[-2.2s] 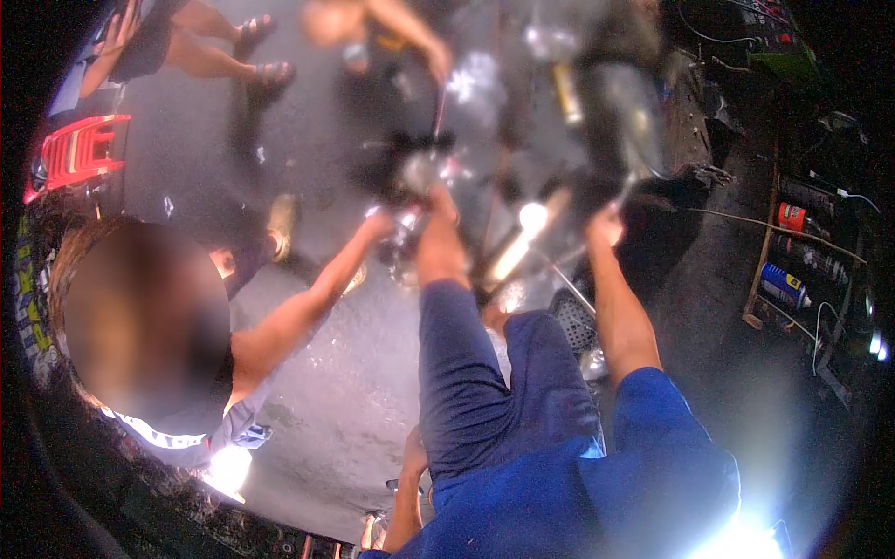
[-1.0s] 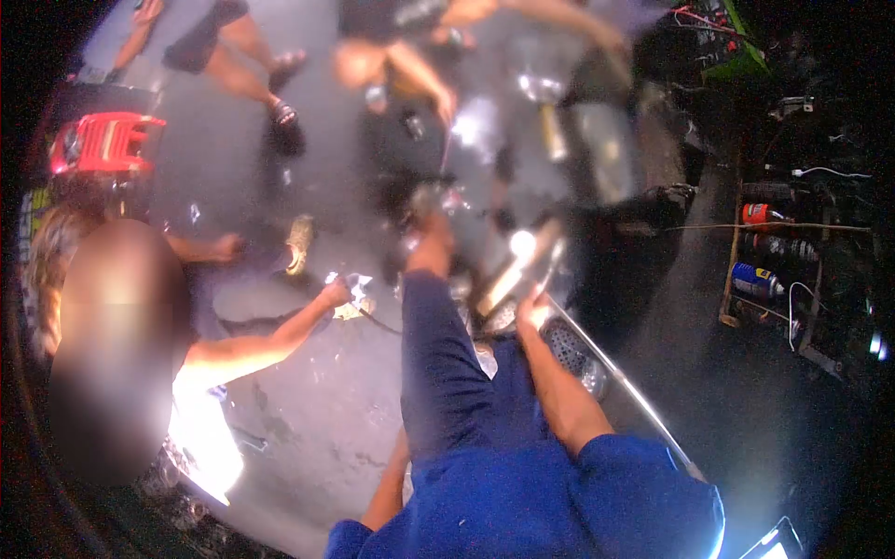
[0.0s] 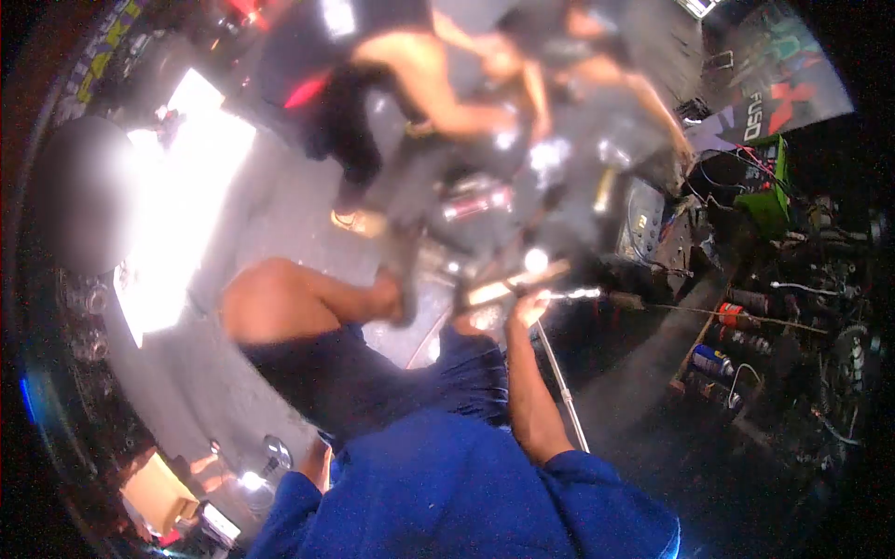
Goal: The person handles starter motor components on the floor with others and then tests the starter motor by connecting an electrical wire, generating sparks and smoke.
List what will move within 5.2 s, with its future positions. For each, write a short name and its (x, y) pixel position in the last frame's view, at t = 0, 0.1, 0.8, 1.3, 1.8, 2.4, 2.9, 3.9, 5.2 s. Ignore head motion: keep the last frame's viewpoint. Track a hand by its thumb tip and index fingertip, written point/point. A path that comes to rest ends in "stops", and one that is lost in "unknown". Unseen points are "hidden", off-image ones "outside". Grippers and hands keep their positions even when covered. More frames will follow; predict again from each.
black battery cable with metal terminal: (557, 295) (562, 293) (322, 323) (196, 306) (281, 375) (294, 408) (289, 413) (302, 441) (350, 465)
left hand: (355, 418)/(355, 409) (348, 411)/(348, 402) (271, 357)/(274, 354) (251, 343)/(254, 339) (228, 334)/(231, 329) (216, 329)/(220, 326) (207, 306)/(213, 303) (218, 315)/(221, 314) (234, 347)/(236, 344)
right hand: (538, 288)/(538, 283) (538, 286)/(543, 283) (320, 334)/(330, 324) (202, 323)/(217, 321) (269, 377)/(278, 375) (282, 400)/(286, 398) (278, 404)/(280, 402) (290, 432)/(293, 430) (340, 455)/(334, 451)

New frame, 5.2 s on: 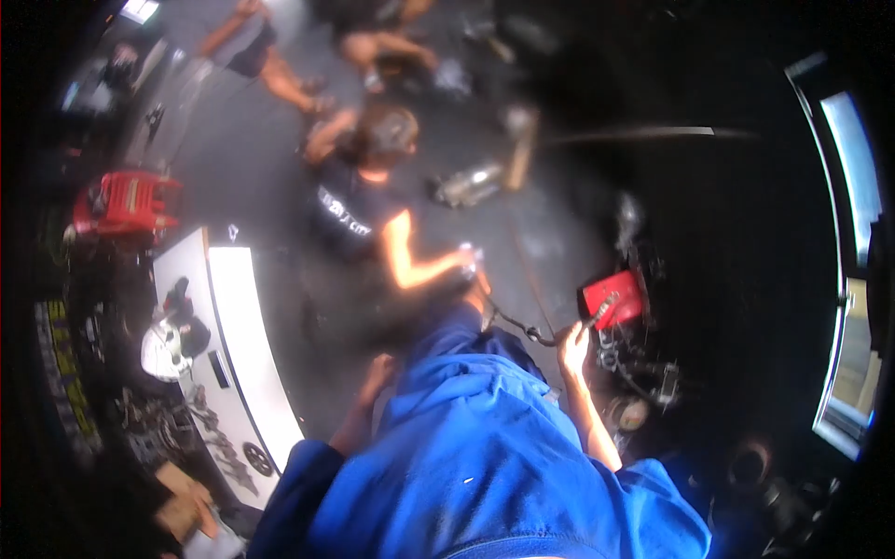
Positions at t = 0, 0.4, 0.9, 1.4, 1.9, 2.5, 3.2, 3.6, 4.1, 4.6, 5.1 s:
black battery cable with metal terminal: (593, 320) (607, 272) (600, 205) (588, 123) (577, 111) (601, 99) (579, 90) (571, 71) (581, 84) (573, 91) (569, 89)
left hand: (397, 364)/(396, 362) (423, 291)/(421, 290) (431, 272)/(429, 274) (480, 254)/(478, 257) (512, 274)/(507, 274) (455, 219)/(454, 221) (446, 234)/(445, 236) (477, 212)/(477, 215) (510, 172)/(503, 180) (528, 187)/(504, 191) (529, 185)/(500, 185)
right hand: (577, 322)/(569, 332) (590, 274)/(584, 287) (586, 209)/(577, 224) (577, 128)/(576, 144) (568, 116)/(570, 129) (594, 102)/(590, 115) (569, 97)/(563, 103) (571, 69)/(558, 87) (575, 85)/(571, 96) (573, 92)/(572, 107) (571, 90)/(569, 104)

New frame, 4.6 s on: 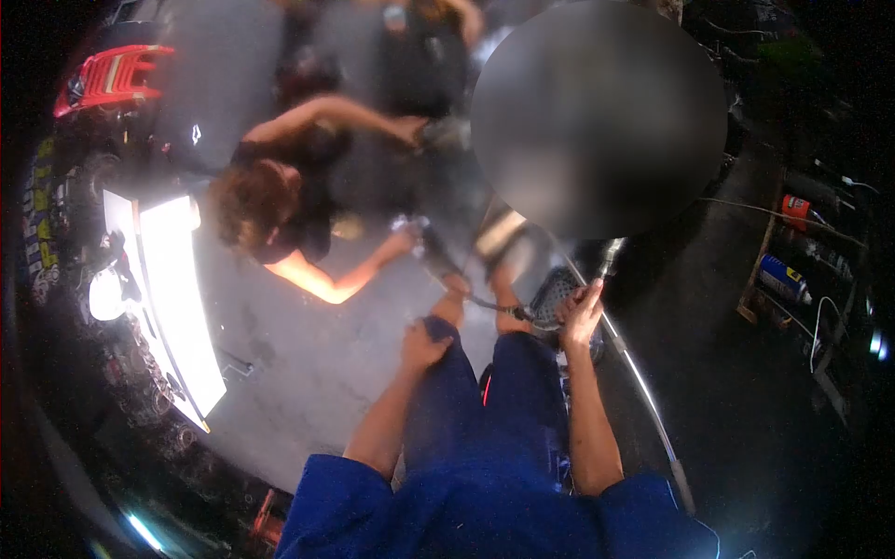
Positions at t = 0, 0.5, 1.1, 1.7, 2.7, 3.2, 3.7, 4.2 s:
black battery cable with metal terminal: (604, 274) (605, 262) (605, 250) (629, 238) (632, 189) (621, 208) (630, 205) (630, 202)
left hand: (448, 340)/(423, 320) (453, 336)/(422, 311) (458, 339)/(426, 315) (463, 332)/(441, 318) (475, 349)/(442, 315) stops
right hand: (601, 282)/(580, 297) (605, 270)/(582, 287) (604, 260)/(583, 277) (627, 245)/(605, 261) (629, 192)/(606, 216) (620, 210)/(597, 233) (627, 209)/(610, 227) (627, 206)/(610, 223)

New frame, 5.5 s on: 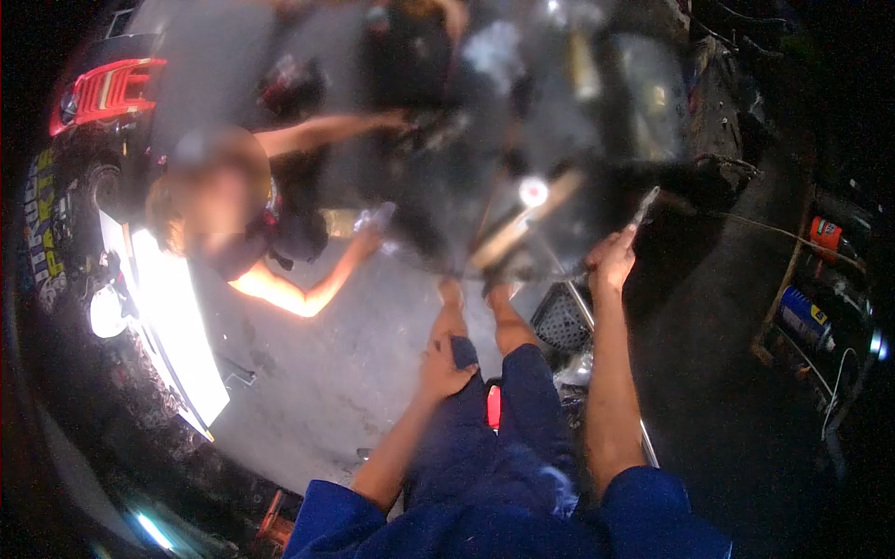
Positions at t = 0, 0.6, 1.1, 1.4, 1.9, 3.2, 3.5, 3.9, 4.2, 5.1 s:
black battery cable with metal terminal: (636, 221) (657, 196) (658, 193) (680, 231) (663, 220) (622, 216) (626, 197) stops
left hand: (468, 366)/(445, 333) (459, 311)/(440, 290) (457, 317)/(437, 297) (454, 334)/(433, 314) (442, 340)/(423, 322) (367, 196)/(361, 193) (378, 223)/(370, 206) (416, 247)/(395, 217) (417, 234)/(400, 197) (401, 186)/(380, 160)
right hand: (633, 225)/(611, 245) (658, 203)/(628, 204) (667, 192)/(645, 185) (686, 223)/(670, 213) (671, 219)/(645, 199) (615, 214)/(597, 226) (621, 195)/(605, 210) (622, 197)/(608, 211) (623, 196)/(610, 212) (623, 195)/(610, 218)

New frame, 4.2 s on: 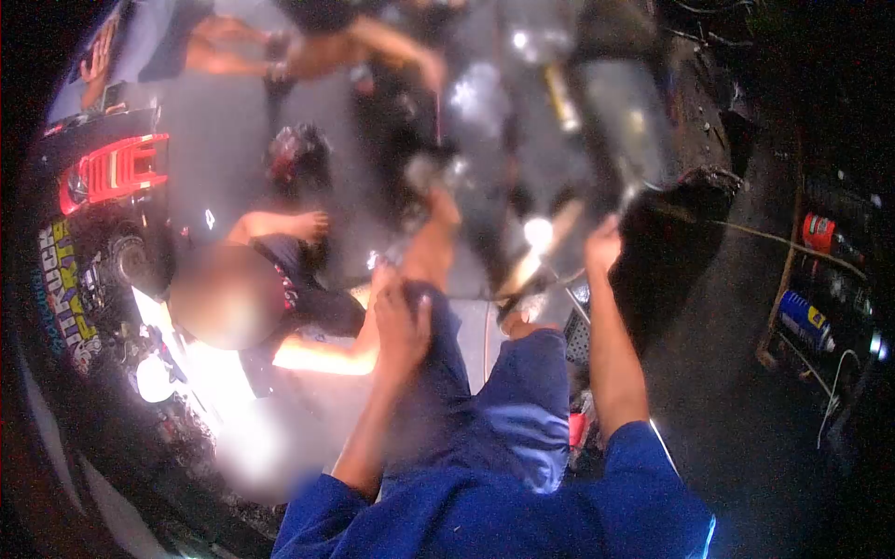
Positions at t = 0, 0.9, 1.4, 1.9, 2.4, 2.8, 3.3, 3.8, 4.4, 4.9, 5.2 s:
left hand: (420, 297)/(399, 269) (397, 259)/(376, 239) (397, 259)/(370, 237) (400, 254)/(372, 228) (392, 256)/(368, 227) (394, 258)/(370, 230) (393, 267)/(367, 240) (396, 267)/(368, 244) (404, 267)/(375, 244) stops

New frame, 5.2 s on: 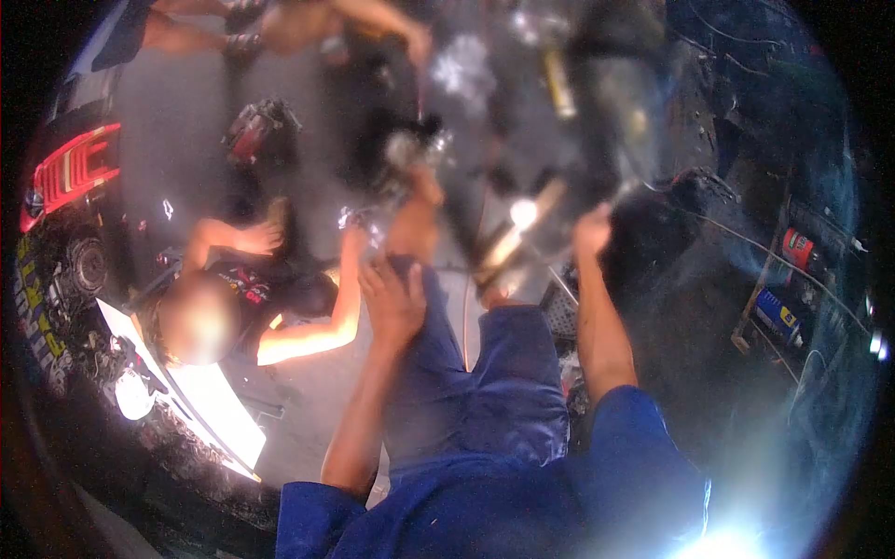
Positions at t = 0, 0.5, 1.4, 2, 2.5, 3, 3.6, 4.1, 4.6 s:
black battery cable with metal terminal: (615, 201) (614, 201) (612, 202) (613, 203) (612, 201) (611, 206) (610, 205) (573, 240) (565, 318)
left hand: (417, 270)/(379, 247) (417, 268)/(379, 249) (409, 270)/(373, 246) (409, 268)/(374, 246) (410, 267)/(376, 248) (406, 267)/(374, 249) (405, 267)/(371, 244) (407, 269)/(374, 250) (375, 341)/(354, 324)
right hand: (603, 203)/(590, 222) (603, 204)/(590, 221) (603, 203)/(592, 222) (603, 203)/(593, 222) (604, 201)/(592, 220) (605, 203)/(590, 220) (603, 202)/(590, 220) (562, 241)/(565, 249) (549, 325)/(535, 322)

